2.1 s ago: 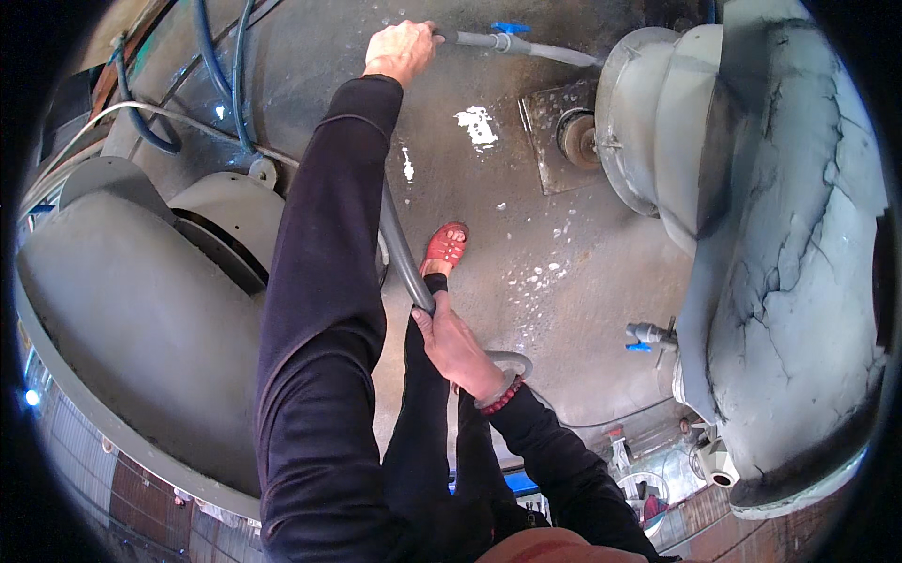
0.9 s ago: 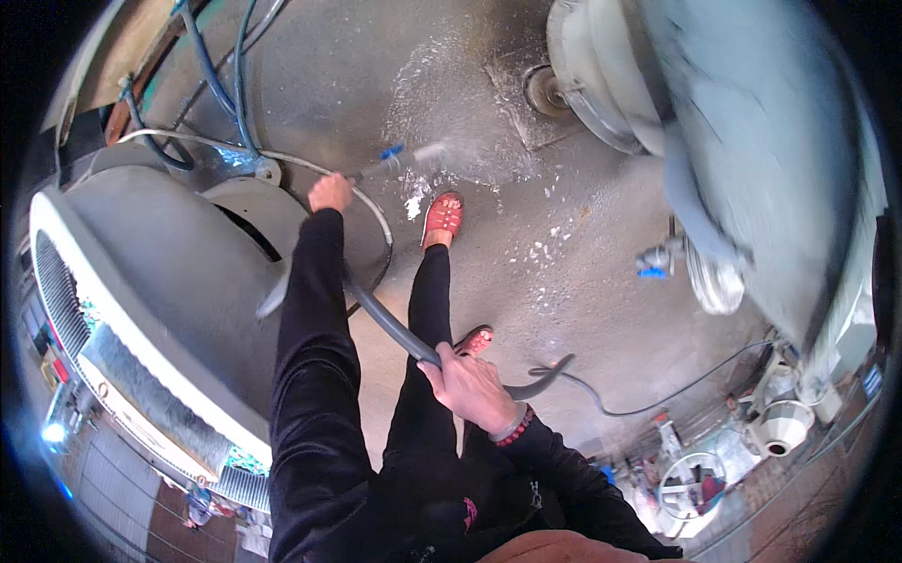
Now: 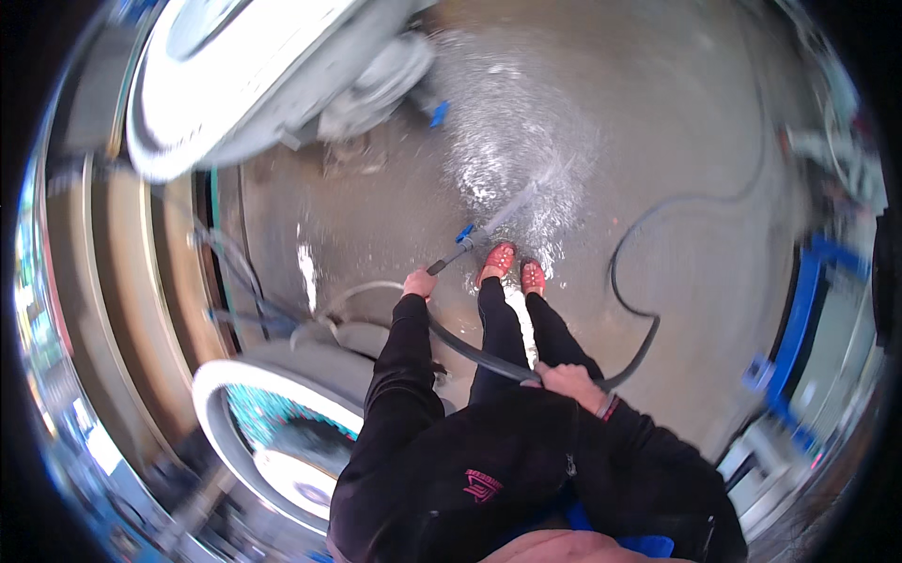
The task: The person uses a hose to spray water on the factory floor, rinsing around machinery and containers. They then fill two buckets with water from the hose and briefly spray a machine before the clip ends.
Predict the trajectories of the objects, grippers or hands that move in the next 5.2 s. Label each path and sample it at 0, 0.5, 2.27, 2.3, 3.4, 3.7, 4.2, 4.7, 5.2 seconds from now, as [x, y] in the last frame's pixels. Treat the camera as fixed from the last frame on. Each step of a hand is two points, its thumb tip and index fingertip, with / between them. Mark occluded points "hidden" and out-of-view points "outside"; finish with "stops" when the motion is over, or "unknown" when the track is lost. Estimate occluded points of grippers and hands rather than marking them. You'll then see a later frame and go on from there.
gray hose with blue valve nozzle: [458, 345] [511, 276] [704, 501] [701, 505] [702, 548] [697, 549] [691, 549] [670, 559] [661, 558]
left hand: [432, 276]/[429, 279] [515, 191]/[514, 192] [711, 499]/[712, 494] [710, 502]/[711, 499] [704, 548]/[706, 546] [699, 548]/[701, 545] [690, 550]/[690, 547] [670, 559]/[668, 558] [664, 558]/[660, 557]
right hand: [524, 385]/[544, 373] [567, 394]/[572, 388] [557, 490]/[552, 487] [550, 490]/[545, 487] [611, 491]/[611, 487] [614, 500]/[615, 499] [633, 533]/[632, 530] [642, 533]/[640, 531] [632, 525]/[634, 522]

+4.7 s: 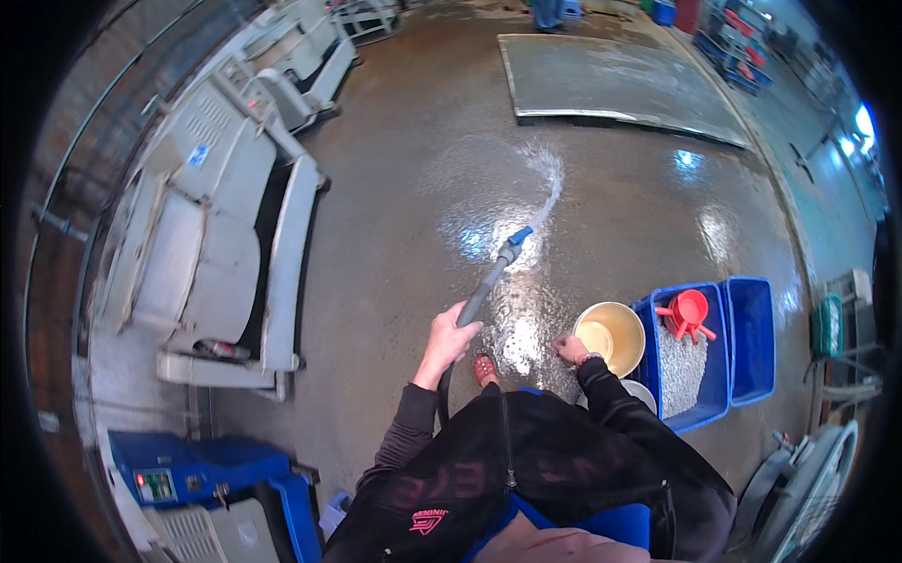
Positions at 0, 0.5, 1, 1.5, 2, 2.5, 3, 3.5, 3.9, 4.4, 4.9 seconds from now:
gray hose with blue valve nozzle: [472, 305] [471, 254] [424, 212] [422, 240] [402, 288] [441, 334] [537, 375] [579, 388] [580, 390] [579, 382] [581, 378]
left hand: [482, 327]/[478, 305] [472, 269]/[474, 254] [438, 222]/[427, 217] [437, 246]/[419, 246] [411, 289]/[409, 285] [439, 353]/[443, 338] [528, 393]/[532, 378] [571, 404]/[573, 390] [570, 404]/[573, 393] [568, 394]/[569, 390] [568, 389]/[570, 385]
right hand: [553, 346]/[555, 345] [587, 379]/[586, 386] [493, 170]/[487, 157] [413, 197]/[400, 195] [420, 259]/[414, 252] [484, 314]/[488, 301] [569, 369]/[587, 354] [623, 524]/[617, 527] [575, 526]/[575, 525] [603, 523]/[597, 522] [579, 525]/[570, 525]

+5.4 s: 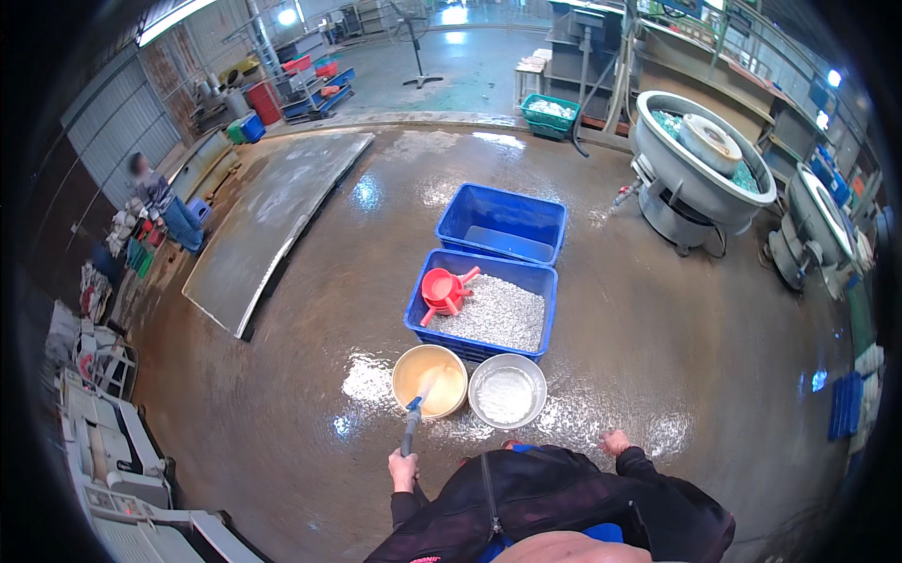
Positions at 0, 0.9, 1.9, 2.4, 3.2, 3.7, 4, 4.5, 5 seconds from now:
gray hose with blue valve nozzle: [407, 442] [409, 454] [420, 461] [420, 463] [426, 463] stops
left hand: [413, 456]/[411, 452] [416, 469]/[414, 466] [429, 476]/[420, 466] [429, 477]/[420, 468] [435, 477]/[423, 468] stops
right hand: [601, 436]/[599, 439] [597, 437]/[598, 443] [595, 428]/[595, 432] stops

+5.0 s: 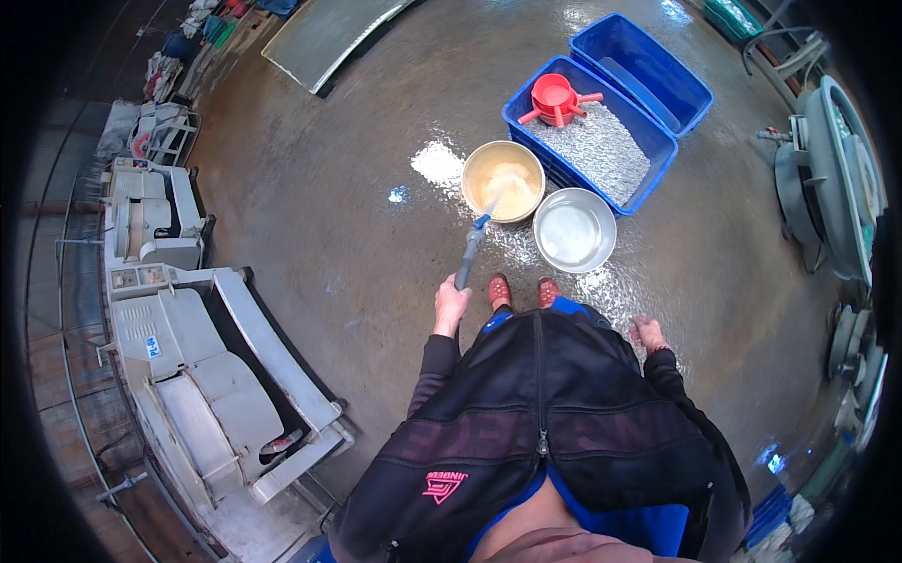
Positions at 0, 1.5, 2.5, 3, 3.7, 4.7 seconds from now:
left hand: [465, 292]/[459, 275] [467, 296]/[459, 279] [472, 296]/[464, 281] [476, 284]/[463, 275] [475, 284]/[462, 270] [485, 289]/[485, 276]

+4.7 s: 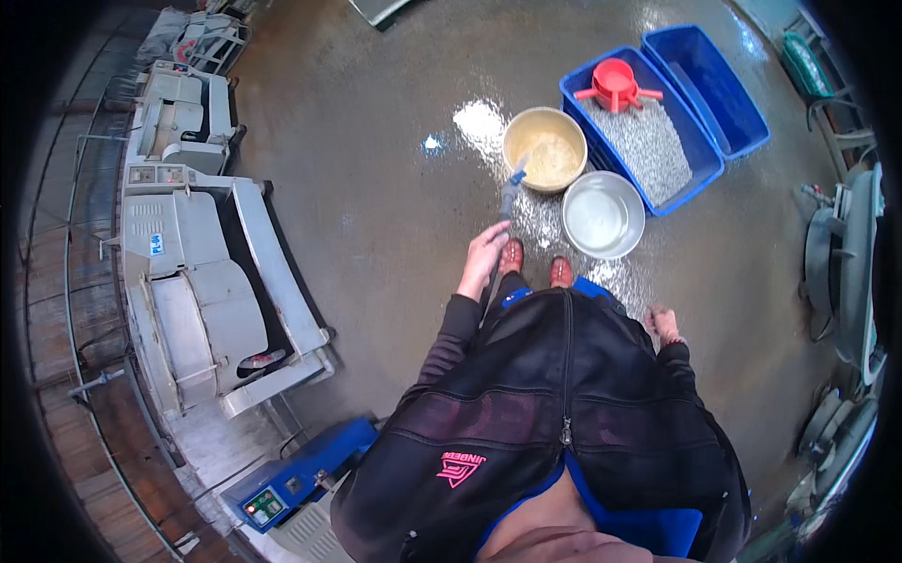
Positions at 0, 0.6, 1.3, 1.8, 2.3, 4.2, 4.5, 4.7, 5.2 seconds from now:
gray hose with blue valve nozzle: [503, 225] [521, 208] [518, 247] [486, 274] [510, 246] [530, 221] [529, 211] [523, 206] [515, 211]
left hand: [505, 237]/[508, 225] [526, 221]/[526, 208] [500, 318]/[495, 293] [501, 303]/[496, 291] [518, 265]/[514, 268] [540, 231]/[538, 235] [533, 232]/[533, 236] [527, 228]/[526, 234] [526, 224]/[526, 228]
right hand: [651, 306]/[647, 312] [513, 293]/[514, 272] [500, 270]/[514, 258] [496, 285]/[512, 257] [669, 389]/[670, 392] [708, 285]/[705, 290] [679, 336]/[674, 337] [681, 331]/[678, 331] [671, 214]/[665, 175]

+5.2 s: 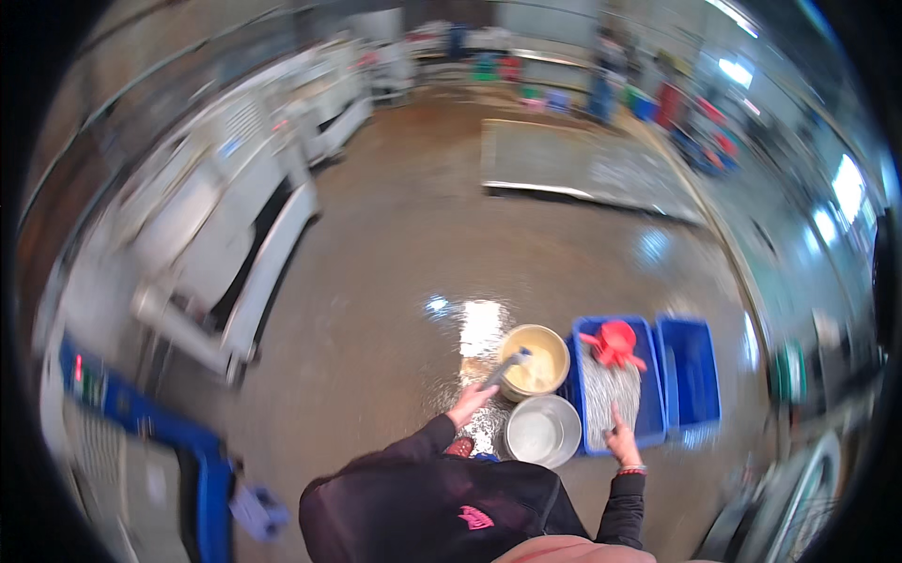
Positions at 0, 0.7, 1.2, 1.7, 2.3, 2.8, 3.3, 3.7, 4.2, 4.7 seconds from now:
left hand: [496, 389]/[493, 393] [493, 380]/[497, 389] [493, 379]/[497, 388] [504, 382]/[504, 390] [503, 378]/[504, 382] [498, 377]/[498, 384] [485, 369]/[477, 374] [491, 374]/[482, 383] [495, 381]/[489, 392] [500, 386]/[489, 405]
right hand: [606, 437]/[615, 407] [392, 113]/[372, 89] [426, 98]/[394, 77] [395, 140]/[379, 115] [341, 318]/[307, 311] [632, 390]/[633, 368] outside [565, 542]/[557, 543] [568, 512]/[561, 521] [571, 463]/[565, 473]

